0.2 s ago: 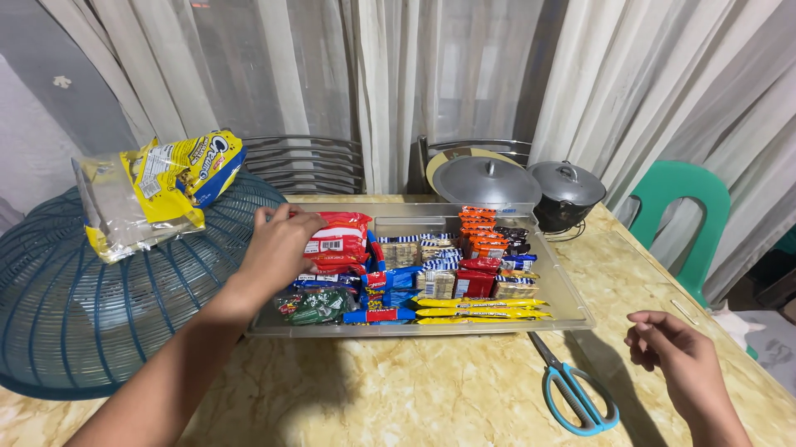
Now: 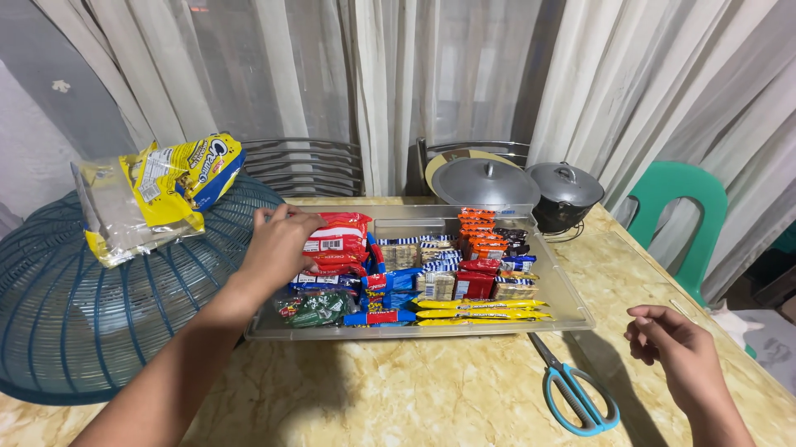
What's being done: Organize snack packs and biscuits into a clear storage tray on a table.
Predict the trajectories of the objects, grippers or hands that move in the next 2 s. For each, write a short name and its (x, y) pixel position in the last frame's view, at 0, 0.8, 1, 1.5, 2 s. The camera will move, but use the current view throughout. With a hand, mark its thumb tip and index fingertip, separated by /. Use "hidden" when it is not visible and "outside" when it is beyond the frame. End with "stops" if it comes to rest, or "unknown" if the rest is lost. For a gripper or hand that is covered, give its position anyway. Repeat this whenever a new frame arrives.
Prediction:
left hand: (312, 268)/(322, 222) (547, 236)/(568, 186) (620, 235)/(636, 220) (590, 263)/(558, 246) (561, 270)/(526, 252)
right hand: (644, 319)/(633, 315) outside (783, 434)/outside outside outside

